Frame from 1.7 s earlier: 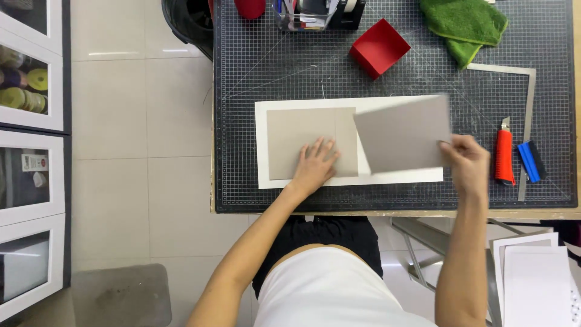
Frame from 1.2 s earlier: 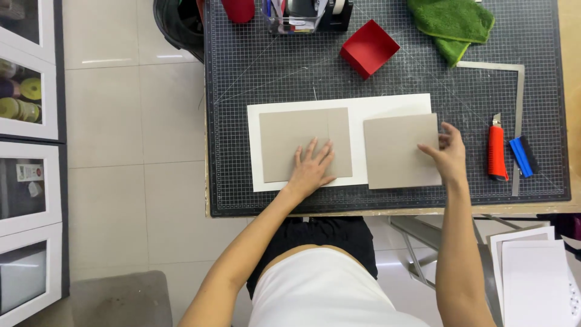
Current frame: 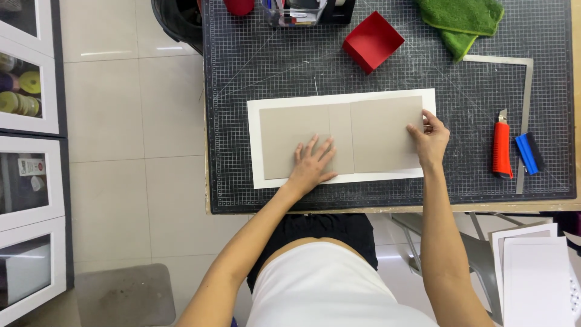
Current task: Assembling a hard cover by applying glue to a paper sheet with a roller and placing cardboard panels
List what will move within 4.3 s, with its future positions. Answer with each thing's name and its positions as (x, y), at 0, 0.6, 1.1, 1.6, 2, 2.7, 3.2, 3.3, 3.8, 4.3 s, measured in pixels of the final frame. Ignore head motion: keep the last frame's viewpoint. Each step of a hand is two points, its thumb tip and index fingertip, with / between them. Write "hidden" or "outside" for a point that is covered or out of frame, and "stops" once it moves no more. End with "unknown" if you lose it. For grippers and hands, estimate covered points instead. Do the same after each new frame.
grey cardboard cover panel: (388, 134) (388, 136) (387, 136) (388, 134) (386, 137) (384, 137) (385, 137) (385, 137) (399, 133) (399, 133)
grey cardboard cover panel: (296, 143) (296, 143) (296, 143) (297, 141) (296, 143) (294, 143) (294, 144) (294, 144) (308, 136) (308, 136)
left hand: (337, 175)/(335, 150) (338, 175)/(336, 150) (337, 175)/(336, 150) (276, 160)/(272, 140) (261, 162)/(246, 140) (259, 160)/(243, 140) (258, 158)/(251, 140) (258, 156)/(250, 140) (245, 145)/(244, 147) outside
right hand: (406, 127)/(422, 111) (406, 127)/(422, 111) (407, 128)/(423, 112) (415, 132)/(426, 123) (419, 139)/(428, 128) (423, 142)/(430, 130) (422, 143)/(429, 131) (421, 142)/(429, 132) outside outside

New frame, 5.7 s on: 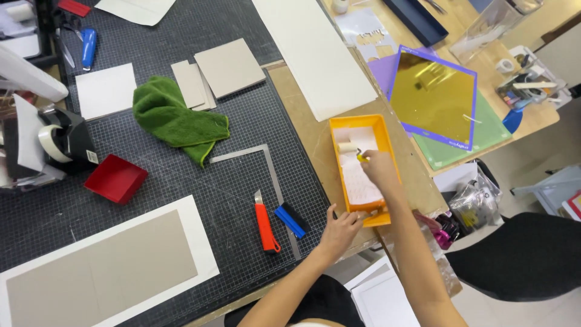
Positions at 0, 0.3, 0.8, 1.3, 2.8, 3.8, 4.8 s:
glue roller with yellow handle: (359, 154) (360, 150) (374, 190) (378, 181) (368, 165) (380, 189) (386, 194)
right hand: (362, 159)/(363, 154) (362, 157)/(363, 152) (378, 196)/(378, 190) (382, 194)/(381, 184) (374, 181)/(371, 172) (386, 199)/(380, 190) (396, 195)/(389, 185)

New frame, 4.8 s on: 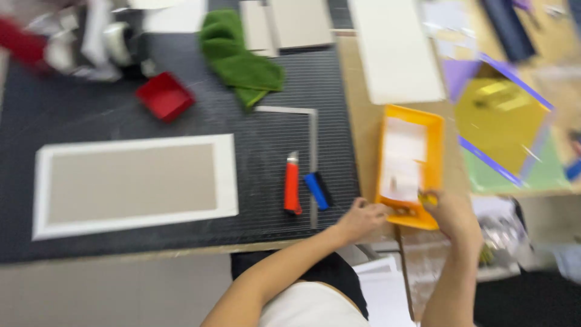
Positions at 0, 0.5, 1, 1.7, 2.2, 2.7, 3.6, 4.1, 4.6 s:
glue roller with yellow handle: (420, 194) (426, 159) (303, 161) (90, 163) (136, 153) (74, 151) (176, 145) (207, 141) (205, 140)
left hand: (381, 226)/(386, 218) (383, 221)/(390, 212) (155, 203)/(118, 199) (147, 206)/(122, 203) (141, 206)/(122, 204) (133, 204)/(126, 198) (124, 207)/(117, 198) (125, 208)/(118, 198) (132, 208)/(124, 197)
right hand: (428, 200)/(424, 188) (438, 171)/(427, 157) unknown

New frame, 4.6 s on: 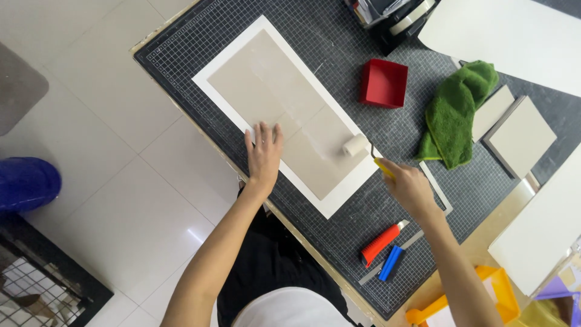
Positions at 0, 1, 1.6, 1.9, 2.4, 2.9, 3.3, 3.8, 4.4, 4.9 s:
glue roller with yellow handle: (373, 156) (334, 155) (357, 175) (307, 88) (319, 92) (292, 62) (279, 47) (298, 79) (273, 76) (439, 230)
left hand: (272, 142)/(276, 128) (270, 147)/(271, 136) (277, 147)/(270, 141) (280, 154)/(271, 141) (279, 152)/(270, 143) (280, 155)/(270, 142) (280, 153)/(270, 143) (281, 155)/(270, 144) (280, 154)/(270, 142) (272, 150)/(265, 142)
right hand: (387, 182)/(378, 164) (348, 170)/(336, 158) (363, 194)/(355, 180) (322, 111)/(314, 99) (336, 114)/(327, 103) (307, 74)/(297, 68) (297, 61)/(287, 54) (307, 81)/(296, 80) (288, 99)/(277, 83) (435, 256)/(441, 240)

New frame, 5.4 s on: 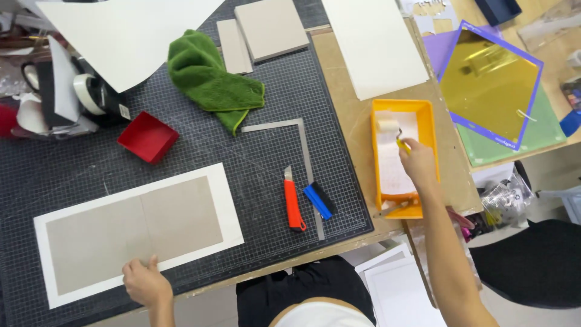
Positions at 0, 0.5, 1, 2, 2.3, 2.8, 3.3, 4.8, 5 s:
glue roller with yellow handle: (399, 139) (415, 149) (411, 173) (173, 241) (92, 262) (96, 258) (85, 263) (206, 237) (175, 244)
left hand: (154, 255)/(143, 264) (153, 256)/(144, 265) (154, 257)/(144, 265) (142, 205)/(148, 195) (155, 198)/(154, 187) (135, 202)/(142, 198) (113, 227)/(137, 219) (172, 204)/(178, 201) (168, 208)/(174, 205)
right hand: (404, 150)/(402, 142) (418, 163)/(416, 156) (415, 184)/(410, 177) (193, 246)/(182, 243) (143, 254)/(137, 253) (113, 259)/(95, 261) (116, 268)/(98, 262) (223, 242)/(210, 239) (201, 245)/(186, 243)

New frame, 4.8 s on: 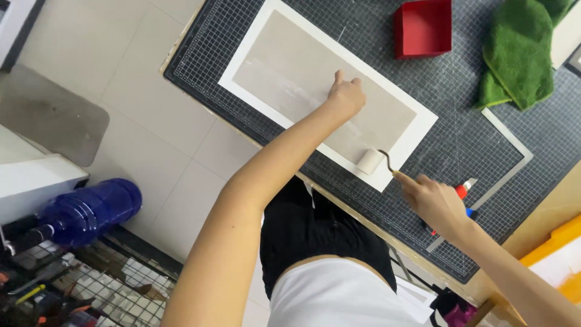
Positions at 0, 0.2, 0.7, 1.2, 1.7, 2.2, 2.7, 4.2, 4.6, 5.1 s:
glue roller with yellow handle: (390, 168) (361, 145) (400, 171) (401, 176) (379, 160) (369, 150) (360, 143) (377, 117) (285, 25) (414, 110)
left hand: (354, 97)/(355, 98) (354, 99)/(354, 100) (356, 99)/(352, 100) (357, 99)/(351, 99) (349, 95)/(353, 100) (353, 93)/(354, 93) (359, 96)/(365, 93) (312, 127)/(295, 105) stops
right hand: (403, 188)/(391, 172) (382, 170)/(370, 154) (415, 197)/(404, 177) (413, 196)/(403, 179) (395, 181)/(385, 165) (385, 171)/(371, 156) (376, 163)/(363, 148) (392, 132)/(382, 119) (303, 43)/(294, 33) (434, 128)/(421, 111)

